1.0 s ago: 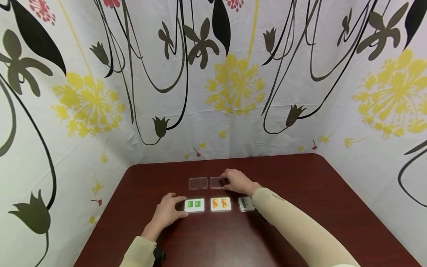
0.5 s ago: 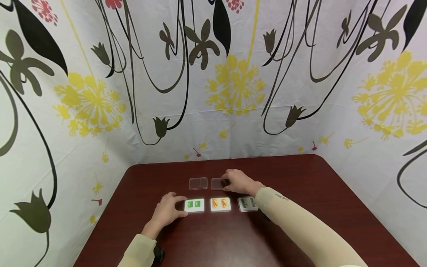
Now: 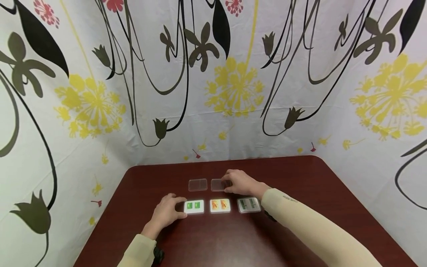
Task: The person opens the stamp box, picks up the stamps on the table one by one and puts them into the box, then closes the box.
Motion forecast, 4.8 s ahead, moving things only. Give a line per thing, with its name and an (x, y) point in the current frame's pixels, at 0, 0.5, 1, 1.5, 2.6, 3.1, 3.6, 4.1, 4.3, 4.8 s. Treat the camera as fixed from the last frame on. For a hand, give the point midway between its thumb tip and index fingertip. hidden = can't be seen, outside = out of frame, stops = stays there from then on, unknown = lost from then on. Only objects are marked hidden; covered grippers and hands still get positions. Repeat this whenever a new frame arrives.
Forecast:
clear plastic lid: (220, 185) (219, 191) (219, 201) (219, 205) stops
left hand: (191, 208) (191, 207) (191, 207) (190, 207) (190, 208) (190, 208) (191, 207) (196, 184) (199, 182) (203, 185)
right hand: (226, 187) (225, 195) (225, 203) (225, 206) stops

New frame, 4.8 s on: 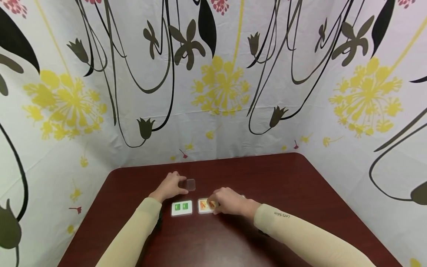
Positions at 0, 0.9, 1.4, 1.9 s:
clear plastic lid: (186, 185) (185, 186) (184, 193) (182, 205)
left hand: (191, 185) (190, 188) (190, 196) (189, 208)

